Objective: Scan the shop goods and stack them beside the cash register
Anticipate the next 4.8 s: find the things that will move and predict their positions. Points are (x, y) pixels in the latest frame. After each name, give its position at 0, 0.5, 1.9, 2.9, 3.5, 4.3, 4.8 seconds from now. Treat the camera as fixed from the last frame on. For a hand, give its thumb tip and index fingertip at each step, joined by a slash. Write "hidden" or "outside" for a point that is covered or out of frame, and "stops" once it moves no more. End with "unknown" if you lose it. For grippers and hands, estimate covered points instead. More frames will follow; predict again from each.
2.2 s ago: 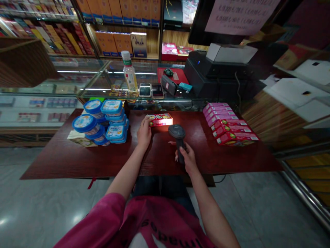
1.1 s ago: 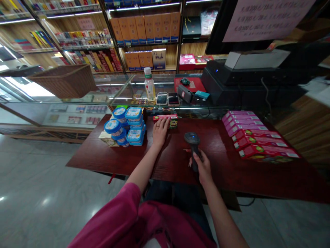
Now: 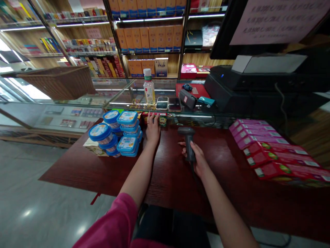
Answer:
black handheld barcode scanner: (188, 139) (221, 151) (221, 156) (196, 153) (199, 139) (210, 143) (319, 175)
red snack box: (291, 175) (291, 175) (177, 132) (165, 125) (157, 122) (153, 123) (153, 121)
left hand: (158, 126)/(159, 114) (173, 132)/(173, 122) (164, 138)/(169, 128) (153, 130)/(157, 121) (158, 131)/(161, 121) (168, 138)/(169, 124) (217, 164)/(230, 150)
right hand: (189, 141)/(183, 143) (210, 159)/(214, 152) (211, 173)/(217, 163) (191, 166)/(194, 159) (193, 148)/(197, 145) (202, 149)/(207, 145) (278, 178)/(315, 176)

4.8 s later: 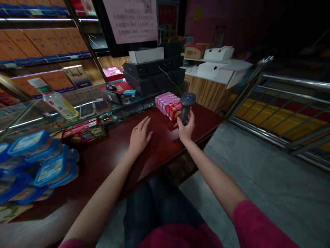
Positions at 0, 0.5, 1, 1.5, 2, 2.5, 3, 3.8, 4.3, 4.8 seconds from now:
black handheld barcode scanner: (186, 106) (201, 114) (187, 112) (128, 138) (128, 137) (130, 137) (131, 137) (184, 113) (192, 116) (173, 117)
red snack box: (177, 111) (182, 110) (138, 129) (107, 134) (105, 134) (96, 134) (86, 138) (84, 136) stops
red snack box: (173, 106) (173, 106) (173, 106) (173, 106) (173, 106) (173, 106) (173, 106) (173, 106) (179, 105) (138, 128)
left hand: (150, 132)/(151, 118) (175, 115)/(177, 106) (126, 138)/(129, 126) (96, 148)/(97, 135) (96, 145)/(94, 133) (105, 142)/(104, 128) (95, 144)/(86, 133) (148, 129)/(144, 114) (173, 113)/(173, 104) (125, 137)/(128, 127)
right hand: (177, 118)/(187, 108) (191, 117)/(201, 112) (180, 117)/(184, 113) (129, 150)/(131, 143) (129, 149)/(131, 143) (130, 148)/(133, 143) (131, 148)/(133, 143) (174, 124)/(182, 114) (182, 122)/(190, 118) (167, 127)/(172, 122)

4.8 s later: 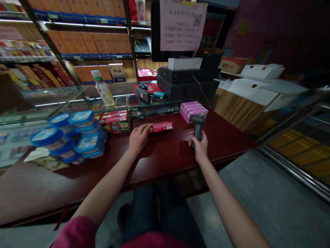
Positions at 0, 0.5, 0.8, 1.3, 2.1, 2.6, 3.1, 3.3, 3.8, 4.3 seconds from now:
black handheld barcode scanner: (197, 126) (163, 134) (162, 134) (162, 135) (164, 134) (213, 123) (216, 124) (220, 126) (215, 124) (170, 137)
red snack box: (160, 127) (142, 126) (142, 127) (128, 128) (120, 130) (118, 127) stops
pink snack box: (197, 114) (197, 114) (197, 114) (197, 114) (197, 114) (197, 114) (198, 115) (201, 118) (166, 130) (150, 127)
left hand: (147, 132)/(152, 124) (130, 133)/(133, 124) (130, 134)/(133, 125) (116, 138)/(119, 125) (123, 138)/(122, 124) (167, 135)/(168, 120) (193, 122)/(196, 112) (193, 122)/(197, 117) (157, 134)/(160, 127) (141, 134)/(145, 126)
right hand: (189, 135)/(195, 131) (161, 144)/(164, 142) (160, 145)/(162, 142) (160, 146)/(163, 144) (162, 143)/(163, 141) (203, 128)/(208, 126) (208, 127)/(213, 127) (212, 128)/(214, 129) (208, 127)/(209, 126) (169, 148)/(171, 145)

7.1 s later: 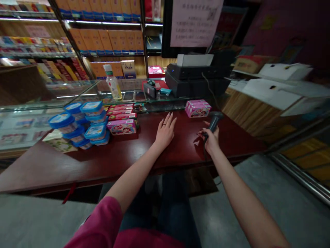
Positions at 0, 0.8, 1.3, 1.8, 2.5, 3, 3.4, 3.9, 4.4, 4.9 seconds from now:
black handheld barcode scanner: (214, 122) (226, 120) (195, 122) (178, 128) (179, 128) (179, 128) (176, 128) (151, 128) (192, 122) (219, 122)
pink snack box: (200, 111) (197, 114) (160, 120) (156, 119) (158, 116) (161, 125) (145, 133) (121, 132) stops
left hand: (172, 131)/(177, 118) (187, 117)/(191, 112) (150, 124)/(154, 118) (146, 123)/(151, 117) (149, 123)/(152, 114) (157, 128)/(159, 117) (143, 136)/(145, 126) (116, 137)/(121, 127) (144, 139)/(152, 128) (188, 121)/(194, 109)
right hand: (203, 128)/(209, 123) (217, 126)/(218, 124) (191, 135)/(191, 130) (174, 141)/(177, 138) (174, 139)/(177, 138) (175, 139)/(177, 138) (172, 139)/(174, 137) (149, 138)/(151, 137) (187, 131)/(190, 130) (210, 127)/(213, 128)

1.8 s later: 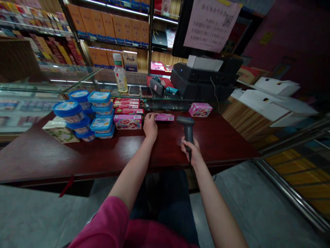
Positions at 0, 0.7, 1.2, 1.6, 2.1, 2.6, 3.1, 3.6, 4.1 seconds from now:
black handheld barcode scanner: (188, 129) (188, 128) (189, 129) (186, 129) (162, 126) (200, 125) (224, 127) (226, 129) (215, 124)
pink snack box: (163, 117) (165, 115) (168, 124) (152, 130) (128, 128) (129, 125) stops
pink snack box: (201, 111) (201, 111) (201, 111) (201, 111) (201, 111) (201, 111) (201, 111) (205, 116) (180, 125)
left hand: (153, 121)/(158, 114) (156, 121)/(160, 112) (164, 126)/(168, 116) (150, 133)/(153, 123) (123, 132)/(129, 121) (151, 136)/(161, 126) (193, 123)/(199, 112) (200, 116)/(203, 111) (173, 127)/(175, 121)
right hand: (183, 141)/(185, 139) (183, 140)/(185, 138) (183, 140)/(185, 138) (181, 139)/(182, 137) (159, 137)/(160, 135) (195, 132)/(197, 132) (216, 131)/(218, 132) (217, 130)/(218, 131) (207, 130)/(211, 129)

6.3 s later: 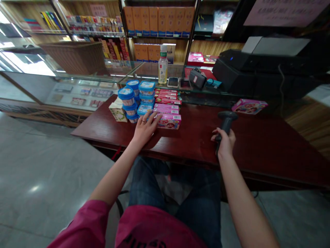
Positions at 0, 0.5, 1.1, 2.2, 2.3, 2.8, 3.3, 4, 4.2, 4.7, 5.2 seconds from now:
black handheld barcode scanner: (226, 123) (250, 125) (286, 123) (293, 130) (293, 128) (287, 124) (258, 118) (234, 123) (239, 123) (225, 124) (213, 124)
pink snack box: (249, 107) (249, 107) (249, 107) (244, 113) (246, 112) (248, 108) (218, 110) (206, 110) (210, 111) (194, 134) (165, 126)
left hand: (156, 125)/(163, 115) (161, 127)/(165, 115) (235, 120)/(246, 115) (234, 113)/(244, 105) (235, 112)/(246, 105) (237, 108)/(245, 102) (206, 113)/(215, 106) (195, 114)/(203, 106) (200, 116)/(206, 108) (183, 138)/(190, 129) (155, 128)/(158, 117)
right hand: (218, 127)/(222, 129) (237, 130)/(244, 129) (270, 127)/(283, 128) (277, 130)/(284, 133) (275, 129)/(284, 133) (273, 128)/(284, 129) (247, 126)/(248, 125) (225, 130)/(229, 132) (228, 130)/(233, 133) (218, 130)/(221, 131) (206, 129)/(209, 131)

